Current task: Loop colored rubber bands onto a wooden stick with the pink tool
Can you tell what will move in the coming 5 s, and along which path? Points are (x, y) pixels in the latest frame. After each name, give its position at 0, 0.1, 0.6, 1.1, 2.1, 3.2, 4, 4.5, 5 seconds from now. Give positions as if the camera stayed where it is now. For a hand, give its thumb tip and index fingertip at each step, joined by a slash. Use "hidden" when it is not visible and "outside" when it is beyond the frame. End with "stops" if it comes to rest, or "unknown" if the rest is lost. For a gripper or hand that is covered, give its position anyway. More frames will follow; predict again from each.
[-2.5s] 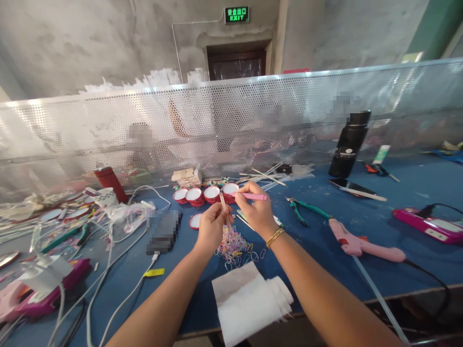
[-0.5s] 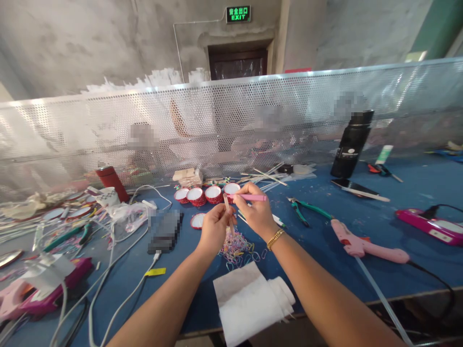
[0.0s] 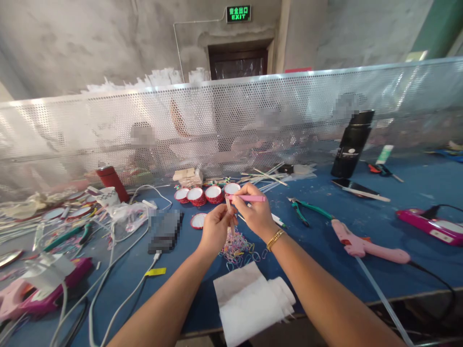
pink pen-shaped tool: (248, 198) (249, 197) (250, 197) (249, 198) (248, 199) (258, 193) (251, 194) stops
right hand: (235, 196)/(237, 201) (236, 195)/(239, 200) (237, 195)/(239, 200) (236, 196)/(238, 200) (236, 196)/(238, 201) (243, 190)/(244, 196) stops

